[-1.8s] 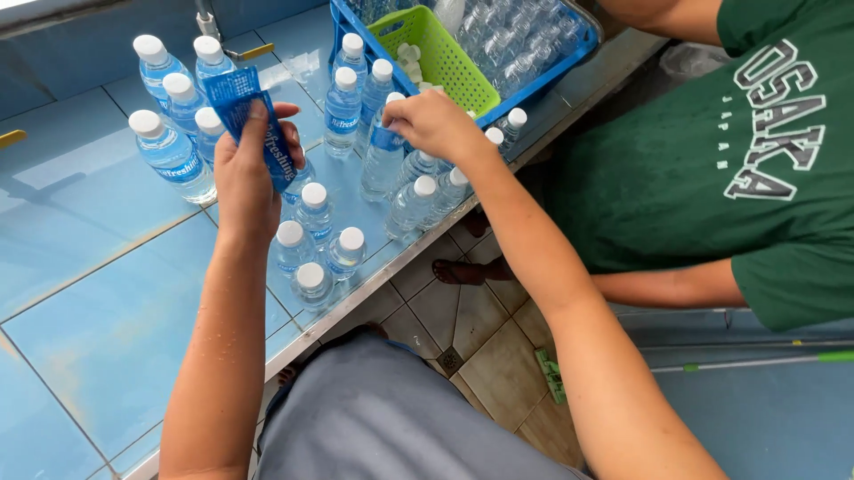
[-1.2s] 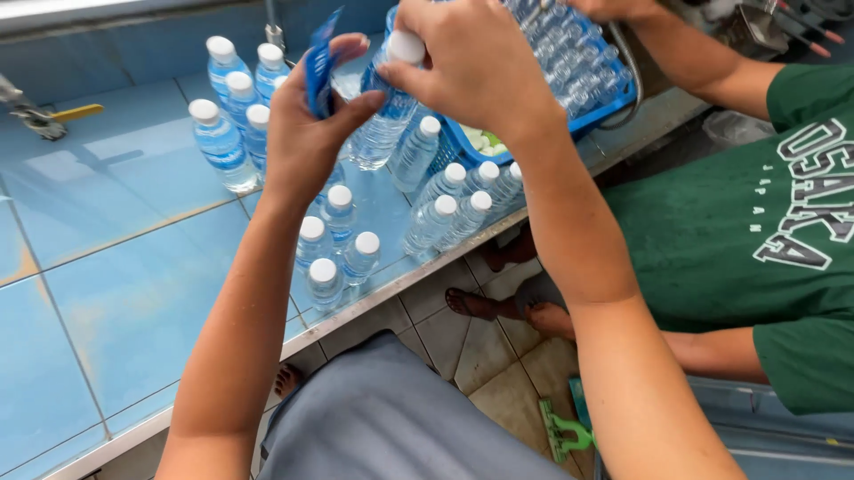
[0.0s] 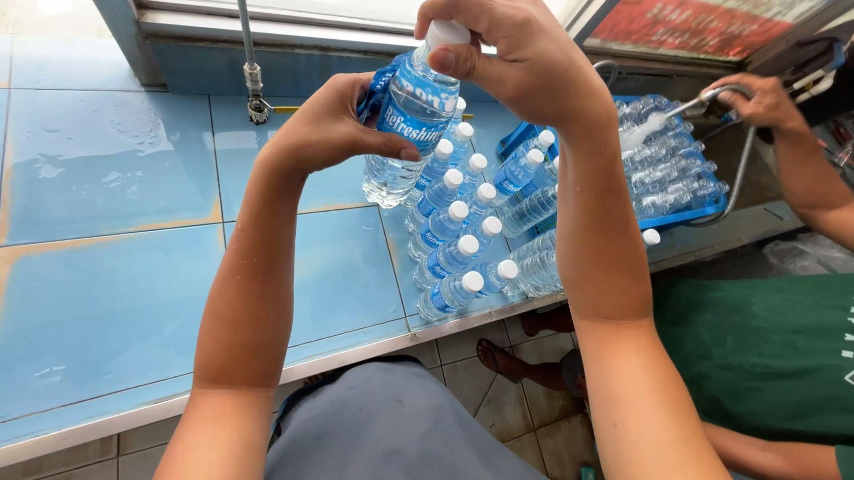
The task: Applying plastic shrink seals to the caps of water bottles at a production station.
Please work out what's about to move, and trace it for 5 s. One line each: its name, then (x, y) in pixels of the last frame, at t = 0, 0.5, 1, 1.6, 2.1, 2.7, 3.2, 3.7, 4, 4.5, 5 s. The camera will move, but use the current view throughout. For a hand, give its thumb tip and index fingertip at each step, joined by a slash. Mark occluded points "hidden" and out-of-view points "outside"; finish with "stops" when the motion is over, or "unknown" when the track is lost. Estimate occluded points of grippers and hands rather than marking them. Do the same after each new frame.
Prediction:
clear water bottle with white cap: (411, 123) (404, 168) (411, 192) stops
clear water bottle with white cap: (531, 211) (531, 211) (531, 211) (531, 211) (542, 202) (580, 173) (529, 151) (529, 161) (312, 227) (407, 203) (405, 217)
stack of blue plastic sleeve labels: (376, 91) (328, 113) (338, 154) (430, 156) (453, 154) (490, 128) (417, 155) (334, 186) (278, 207) (347, 185) (374, 199)
blue plastic sleeve label: hidden hidden hidden (548, 147) (561, 188) (594, 160) (530, 152) (523, 162) (307, 228) (407, 207) (404, 218)
left hand: (416, 157)/(417, 117) (335, 101)/(359, 98) (361, 143)/(358, 143) (444, 152)/(455, 145) (464, 148)/(476, 147) (525, 143)/(517, 137) (554, 195)/(536, 129) (512, 212)/(523, 143) (348, 255)/(317, 231) (378, 188)/(377, 178) (378, 214)/(373, 206)
right hand: (432, 59)/(428, 41) (423, 139)/(419, 119) (411, 167)/(411, 144) (545, 154)/(546, 140) (570, 176)/(558, 176) (589, 145)/(613, 137) (548, 114)/(563, 104) (517, 128)/(509, 97) (316, 194)/(287, 173) (424, 185)/(413, 170) (417, 200)/(412, 177)

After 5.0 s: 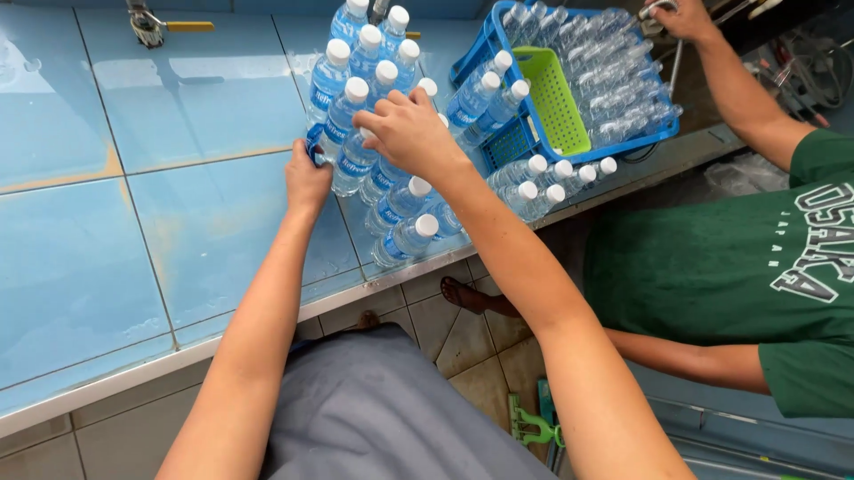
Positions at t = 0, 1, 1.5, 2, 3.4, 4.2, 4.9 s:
clear water bottle with white cap: (516, 173) (516, 173) (516, 173) (516, 173) (543, 133) (399, 139) (380, 184)
stack of blue plastic sleeve labels: (316, 144) (412, 105) (390, 124) (442, 130) (401, 109) (361, 92) (327, 173)
blue plastic sleeve label: hidden (447, 108) (549, 115) (557, 162) (568, 114) (418, 109) (381, 187)
left hand: (323, 161)/(316, 152) (435, 101)/(427, 95) (406, 138)/(409, 99) (450, 123)/(452, 91) (436, 122)/(448, 103) (456, 142)/(400, 38) (407, 216)/(383, 143)
right hand: (365, 143)/(355, 116) (453, 107)/(462, 102) (556, 102)/(542, 100) (565, 152)/(547, 150) (588, 116)/(591, 111) (406, 70)/(410, 40) (394, 142)/(385, 113)

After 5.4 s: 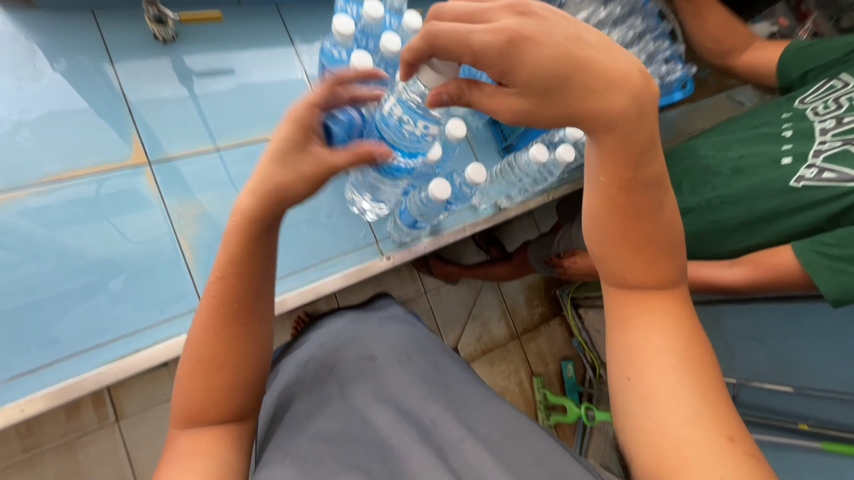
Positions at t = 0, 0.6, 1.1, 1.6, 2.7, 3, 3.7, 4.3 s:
clear water bottle with white cap: (398, 144) (364, 167) (311, 155) stops
clear water bottle with white cap: (514, 175) (514, 175) (515, 173) (517, 171) (474, 200) (391, 307) (341, 257) hidden
stack of blue plastic sleeve labels: (344, 125) (322, 175) (473, 171) hidden hidden hidden hidden hidden
blue plastic sleeve label: (403, 149) (379, 168) (412, 169) (453, 171) hidden hidden hidden hidden
left hand: (394, 161)/(381, 81) (311, 150)/(342, 149) (478, 167)/(455, 141) (553, 149)/(535, 131) (530, 259)/(494, 204) (442, 335)/(405, 288) (294, 308)/(262, 238) outside
right hand: (429, 98)/(411, 75) (399, 146)/(382, 128) (494, 179)/(496, 166) (579, 141)/(557, 144) (485, 216)/(468, 189) (418, 333)/(390, 314) (351, 250)/(344, 235) (364, 226)/(349, 206)

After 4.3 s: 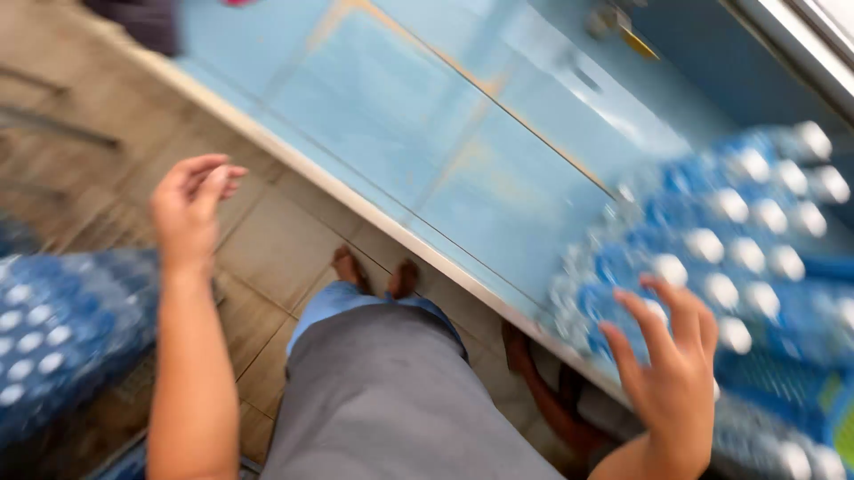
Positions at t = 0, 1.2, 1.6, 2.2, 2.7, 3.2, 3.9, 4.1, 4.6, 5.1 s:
stack of blue plastic sleeve labels: hidden hidden hidden hidden outside (118, 54) (483, 212) (645, 329) (745, 453) (733, 441)
left hand: (223, 171)/(224, 161) outside outside outside outside (85, 78)/(102, 74) (506, 209)/(528, 214) (650, 331)/(661, 328) outside/(757, 476) (759, 452)/(738, 455)
right hand: (604, 323)/(615, 299) (290, 174)/(298, 168) (283, 171)/(289, 159) (278, 160)/(293, 148) (132, 20)/outside (114, 26)/(135, 31) (483, 239)/(528, 221) (644, 357)/(673, 369) (758, 479)/outside (733, 453)/(757, 453)

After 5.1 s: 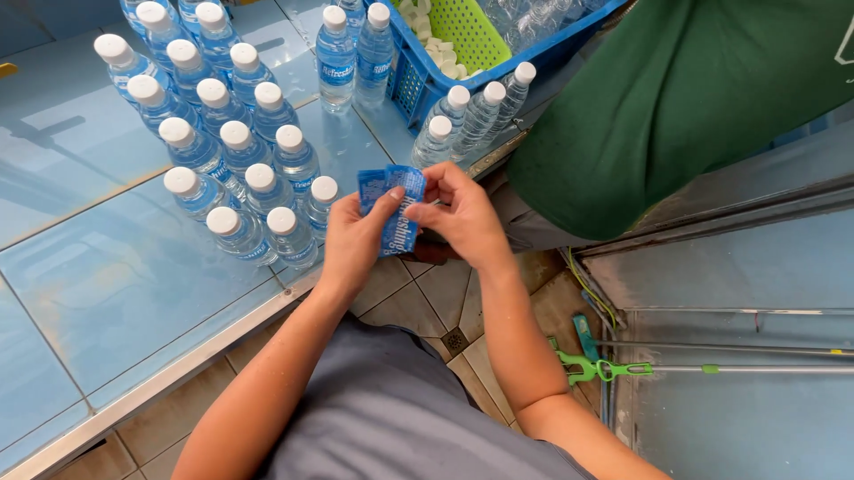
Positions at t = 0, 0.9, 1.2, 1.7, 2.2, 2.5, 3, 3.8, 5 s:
clear water bottle with white cap: (431, 145) (436, 145) (440, 143) (240, 106) (107, 180) (107, 181) (166, 169) (137, 157) (137, 157)
stack of blue plastic sleeve labels: (391, 207) (368, 197) (316, 190) (21, 141) outside outside outside (233, 130) (408, 121)
blue plastic sleeve label: hidden hidden hidden hidden hidden hidden hidden (272, 124) (472, 98)
left hand: (402, 191)/(406, 207) (383, 190)/(401, 188) (354, 195)/(350, 183) (151, 197)/(36, 86) outside outside outside (265, 121)/(267, 105) (439, 122)/(417, 118)
right hand: (400, 213)/(415, 186) (427, 129)/(433, 110) (420, 128)/(431, 102) (25, 130)/(58, 44) outside outside (140, 152)/(105, 132) (276, 146)/(308, 130) (480, 110)/(483, 98)

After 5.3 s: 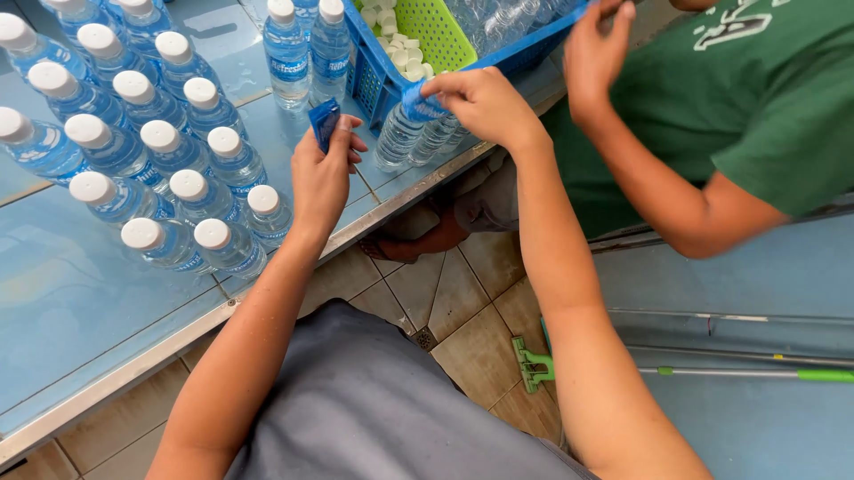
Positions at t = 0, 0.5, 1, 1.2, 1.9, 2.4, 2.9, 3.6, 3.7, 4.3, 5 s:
clear water bottle with white cap: (403, 131) (397, 134) (257, 101) (4, 192) outside (88, 209) (75, 205) stops
clear water bottle with white cap: (438, 137) (438, 137) (438, 137) (438, 137) (438, 137) (438, 137) (438, 137) (438, 137) (438, 137) (447, 124) (458, 126)
stack of blue plastic sleeve labels: (324, 124) (332, 147) (203, 87) outside outside (87, 218) outside (198, 261) (198, 252) (161, 256) (71, 351)
blue plastic sleeve label: (420, 103) (401, 124) (260, 111) outside outside (87, 220) stops
blue plastic sleeve label: hidden hidden hidden hidden hidden hidden hidden (256, 249) (340, 209) (467, 97) (450, 118)
left hand: (346, 119)/(360, 128) (359, 149)/(359, 145) (329, 137)/(197, 31) (122, 210)/outside outside (135, 234)/(67, 175) outside/(11, 250) (191, 250)/(220, 228) (180, 233)/(215, 225) (168, 240)/(193, 224) (101, 332)/(160, 312)
right hand: (441, 95)/(424, 94) (396, 115)/(423, 99) (196, 42)/outside outside outside (68, 200)/(17, 170) (140, 308)/(107, 266) (272, 248)/(289, 235) (350, 206)/(361, 194) (477, 80)/(464, 81) (452, 101)/(496, 91)

